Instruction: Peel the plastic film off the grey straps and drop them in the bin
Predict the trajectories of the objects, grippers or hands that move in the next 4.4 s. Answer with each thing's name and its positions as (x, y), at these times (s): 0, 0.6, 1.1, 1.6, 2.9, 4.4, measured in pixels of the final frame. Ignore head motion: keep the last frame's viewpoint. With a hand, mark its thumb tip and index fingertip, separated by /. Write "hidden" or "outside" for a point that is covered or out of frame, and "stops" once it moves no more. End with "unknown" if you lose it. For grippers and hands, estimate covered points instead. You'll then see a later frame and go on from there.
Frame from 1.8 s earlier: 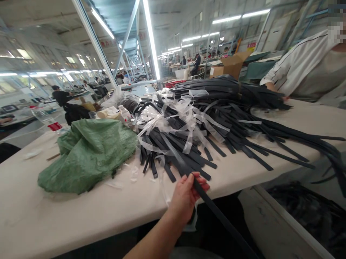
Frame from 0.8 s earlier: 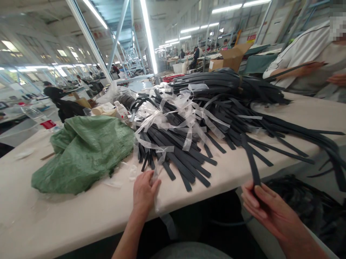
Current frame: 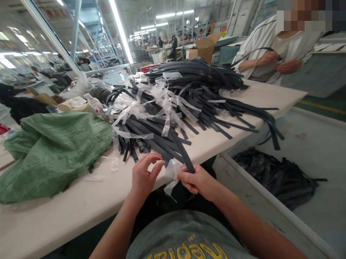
grey strap: (190, 168) (202, 165) (238, 180) (220, 201) (190, 195) (244, 226)
clear plastic film sleeve: (172, 174) (189, 186) (187, 174) (185, 169) (175, 190) (218, 212)
left hand: (162, 164)/(164, 164) (189, 204)/(190, 205) (189, 176)/(188, 182) (192, 172)/(192, 176) (182, 190)/(184, 193) (182, 191)/(185, 194)
right hand: (176, 176)/(177, 183) (187, 170)/(187, 177) (233, 181)/(222, 180) (225, 205)/(224, 219) (191, 189)/(185, 180) (261, 248)/(238, 232)

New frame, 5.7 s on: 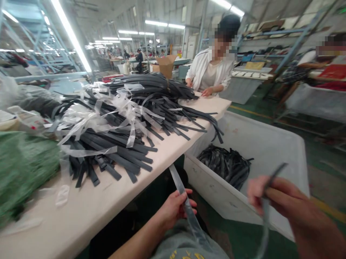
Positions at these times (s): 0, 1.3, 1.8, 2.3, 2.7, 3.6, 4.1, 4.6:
grey strap: (265, 230) (215, 178) hidden hidden hidden hidden hidden hidden
clear plastic film sleeve: (192, 220) (212, 187) hidden hidden hidden hidden hidden hidden
bunch of grey straps: (120, 153) (120, 153) (120, 153) (120, 153) (128, 146) (133, 133) (129, 129) (124, 130)
left hand: (186, 190)/(190, 192) (205, 186)/(209, 192) (163, 189)/(166, 181) (121, 171)/(132, 154) (128, 145)/(138, 141) (127, 138)/(128, 126) (117, 127)/(116, 121) (113, 133)/(113, 121)
right hand: (259, 190)/(253, 198) (206, 168)/(197, 169) unknown

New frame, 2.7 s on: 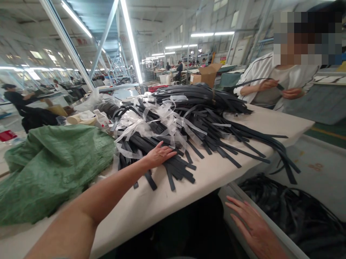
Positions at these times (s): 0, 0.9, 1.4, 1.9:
bunch of grey straps: (165, 157) (170, 143) (167, 138) (162, 138)
left hand: (166, 157)/(175, 154) (164, 147)/(167, 136) (157, 135)/(157, 129) (153, 140)/(154, 129)
right hand: (232, 217)/(225, 205) (184, 182)/(177, 174) (174, 165)/(179, 152) (171, 181)/(169, 167)

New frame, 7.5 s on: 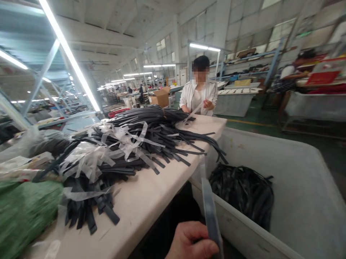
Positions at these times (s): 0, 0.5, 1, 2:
grey strap: (214, 234) (239, 258) (233, 252) (228, 256)
clear plastic film sleeve: (207, 194) (235, 211) (230, 223) (225, 222)
left hand: (215, 245)/(218, 244) (240, 223)/(240, 230) (233, 235)/(233, 243) (224, 220)/(224, 224)

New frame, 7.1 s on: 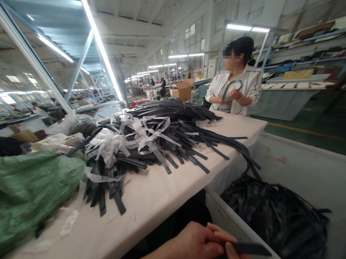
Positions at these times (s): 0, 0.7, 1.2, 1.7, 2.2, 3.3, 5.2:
grey strap: (246, 249) (225, 240) (213, 236) (206, 247) (196, 245) (197, 248) outside
clear plastic film sleeve: (151, 147) (152, 148) (157, 175) (160, 184) (161, 185) (164, 187) (279, 220)
left hand: (225, 243)/(227, 252) (163, 160)/(163, 163) (171, 198)/(169, 196) (180, 209)/(180, 215) (180, 211)/(182, 216) (180, 208)/(179, 213) outside

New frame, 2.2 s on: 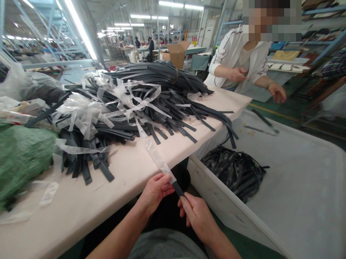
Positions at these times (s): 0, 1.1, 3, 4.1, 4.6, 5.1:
grey strap: (183, 197) (183, 199) (227, 225) (211, 220) (212, 217) (217, 237)
clear plastic film sleeve: (154, 153) (156, 154) (260, 174) (235, 188) (241, 201) (253, 211)
left hand: (170, 174)/(171, 178) (170, 172)/(169, 176) (242, 204)/(236, 207) (218, 189)/(212, 191) (218, 194)/(216, 197) (215, 183)/(219, 195)
right hand: (180, 196)/(179, 207) (182, 201)/(180, 213) (226, 230)/(208, 232) (211, 214)/(199, 222) (223, 214)/(219, 203) (234, 232)/(211, 235)

